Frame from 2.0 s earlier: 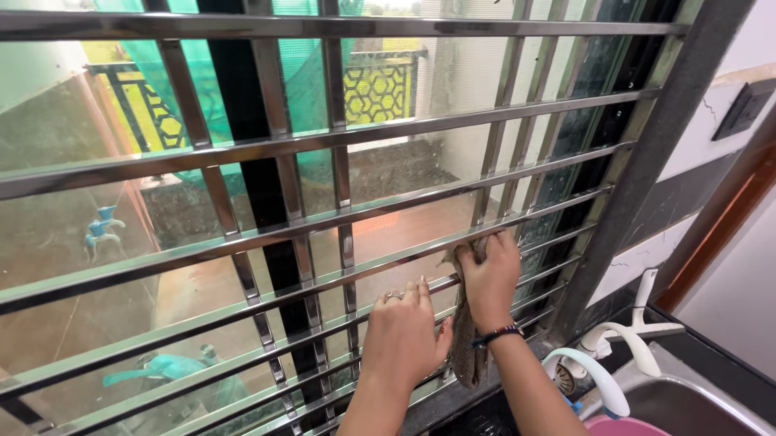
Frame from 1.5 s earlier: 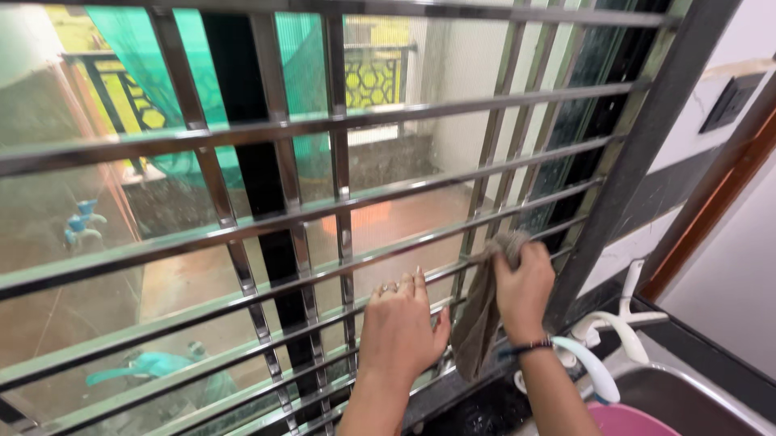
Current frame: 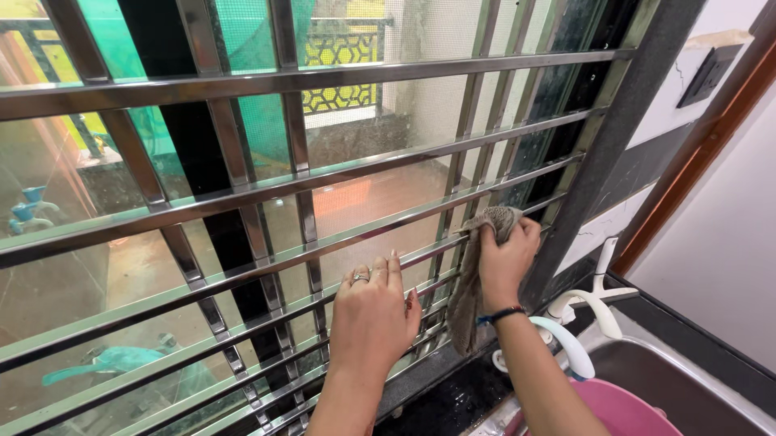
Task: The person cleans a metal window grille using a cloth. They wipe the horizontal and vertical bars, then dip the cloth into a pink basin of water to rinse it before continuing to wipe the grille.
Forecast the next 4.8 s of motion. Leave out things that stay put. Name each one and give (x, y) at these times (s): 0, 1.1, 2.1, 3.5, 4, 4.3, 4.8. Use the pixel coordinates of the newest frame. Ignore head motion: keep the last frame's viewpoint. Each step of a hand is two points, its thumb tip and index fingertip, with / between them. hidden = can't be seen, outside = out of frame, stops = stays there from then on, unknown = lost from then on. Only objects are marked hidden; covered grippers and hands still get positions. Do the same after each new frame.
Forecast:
grey-brown cloth: (473, 276) (488, 273) (364, 301) outside outside outside outside
left hand: (410, 292)/(390, 253) (401, 287)/(392, 253) (158, 326)/(142, 263) unknown
right hand: (484, 224)/(500, 220) (498, 200)/(516, 189) (374, 323)/(367, 301) outside outside outside outside

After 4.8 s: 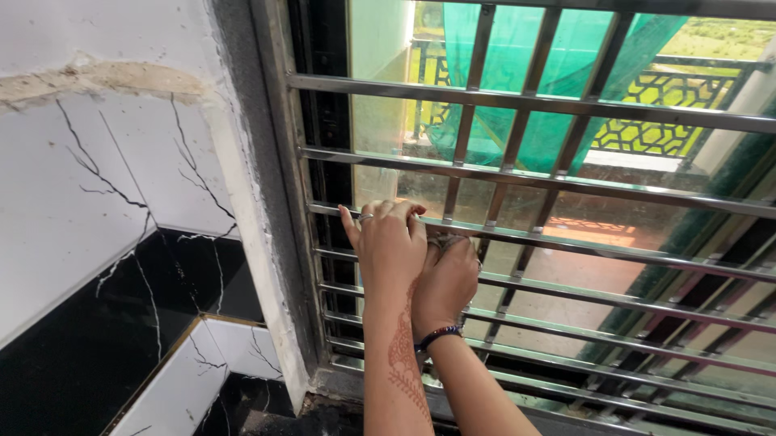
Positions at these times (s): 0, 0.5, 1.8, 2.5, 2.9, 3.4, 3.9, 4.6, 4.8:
grey-brown cloth: (436, 247) (435, 309) (448, 325) (452, 316) (470, 314) (487, 253) (467, 250) (531, 294) (535, 308)
left hand: (413, 216)/(420, 214) (417, 222)/(422, 218) (412, 217)/(420, 211) (411, 216)/(417, 212) (424, 223)/(410, 208) (491, 294)/(475, 256) (488, 281)/(474, 250) (517, 296)/(513, 280) (496, 275)/(493, 263)
right hand: (435, 244)/(446, 248) (449, 263)/(465, 267) (471, 309)/(468, 286) (475, 253)/(491, 270) (499, 253)/(496, 259) (488, 260)/(480, 245) (475, 262)/(479, 252) (563, 287)/(557, 283) (584, 274)/(580, 273)

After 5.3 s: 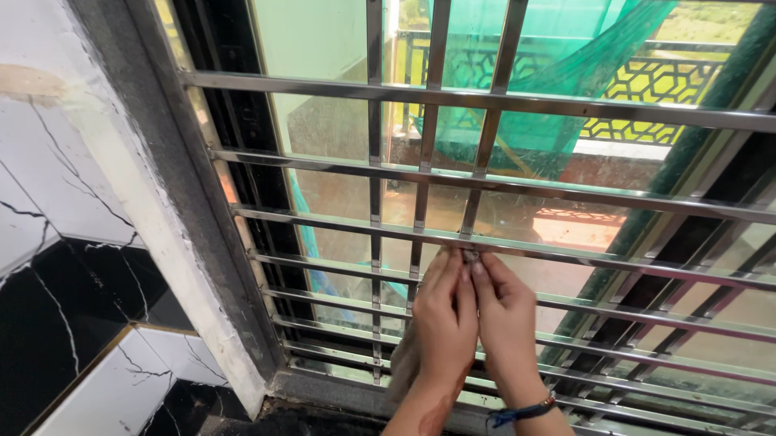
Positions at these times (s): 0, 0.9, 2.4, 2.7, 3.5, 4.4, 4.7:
grey-brown cloth: (409, 351) (423, 356) (612, 378) (603, 415) (620, 383) (630, 396) (628, 396)
left hand: (463, 272)/(457, 247) (468, 273)/(451, 246) (568, 273)/(567, 268) (554, 267)/(559, 263) (558, 261)/(567, 261) (545, 259)/(551, 257) (536, 258)/(540, 256)
right hand: (474, 266)/(469, 252) (461, 265)/(465, 255) (655, 294)/(633, 275) (613, 257)/(627, 267) (669, 291)/(687, 288) (652, 280)/(680, 286) (648, 297)/(675, 289)

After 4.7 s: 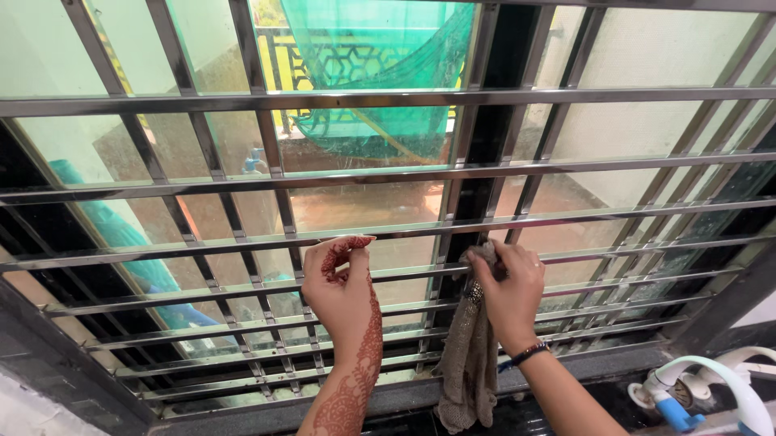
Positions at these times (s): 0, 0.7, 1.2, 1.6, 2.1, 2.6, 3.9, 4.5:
grey-brown cloth: (469, 345) (493, 340) (486, 353) (492, 336) (493, 334) (475, 353) (580, 327) (590, 338)
left hand: (362, 245)/(364, 242) (362, 250)/(367, 248) (376, 251)/(381, 249) (376, 249)/(380, 246) (384, 243)/(391, 240) (412, 249)/(417, 247) (546, 241)/(556, 191) (548, 234)/(533, 214)
right hand: (472, 255)/(491, 244) (569, 233)/(549, 234) (511, 222)/(527, 229) (504, 245)/(522, 241) (503, 235)/(525, 241) (459, 274)/(467, 249) (627, 218)/(647, 213) (617, 236)/(639, 230)

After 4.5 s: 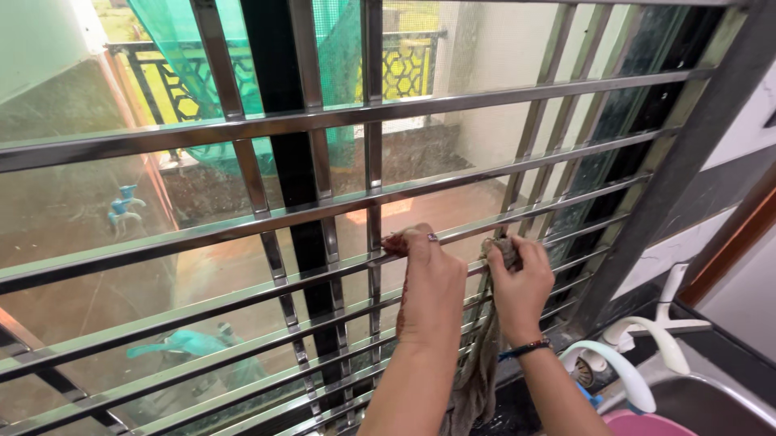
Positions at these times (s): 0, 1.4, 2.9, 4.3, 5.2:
grey-brown cloth: (483, 357) (505, 342) (528, 325) (575, 304) (573, 329)
left hand: (418, 264)/(400, 246) (421, 265)/(400, 248) (416, 263)/(401, 255) (429, 262)/(413, 224) (542, 407)/(507, 329)
right hand: (491, 248)/(508, 238) (520, 228)/(538, 225) (561, 210)/(566, 208) (628, 204)/(634, 203) (651, 255)/(645, 244)

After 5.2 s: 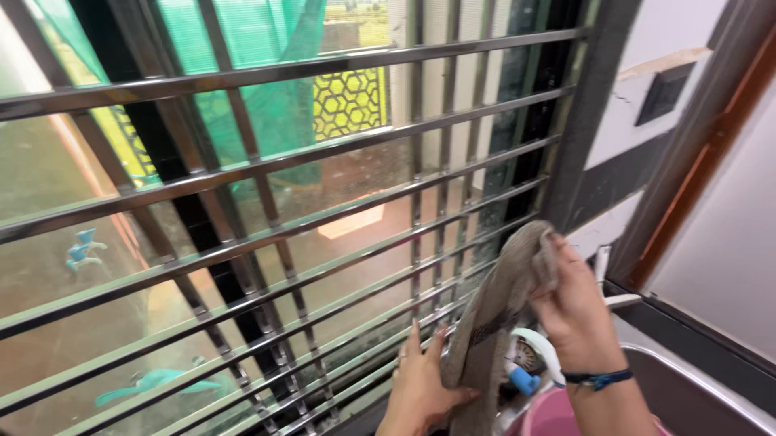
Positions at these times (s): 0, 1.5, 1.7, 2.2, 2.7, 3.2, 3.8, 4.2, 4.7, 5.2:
grey-brown cloth: (491, 321) outside outside (665, 428) (615, 433) outside (606, 380) (596, 410) (580, 341) (531, 377)
left hand: (470, 397)/(439, 328) outside outside/(513, 427) outside (607, 420)/(593, 391) (578, 386)/(565, 387) (574, 346)/(595, 340) (602, 355)/(588, 351) (606, 367)/(603, 342) (515, 328)/(512, 321)
right hand: (548, 245)/(542, 236) outside outside (731, 414)/(715, 393) outside/(565, 435) outside/(559, 434) (636, 388)/(619, 376) (614, 413)/(584, 418) (551, 419)/(547, 392) (511, 394)/(523, 378)

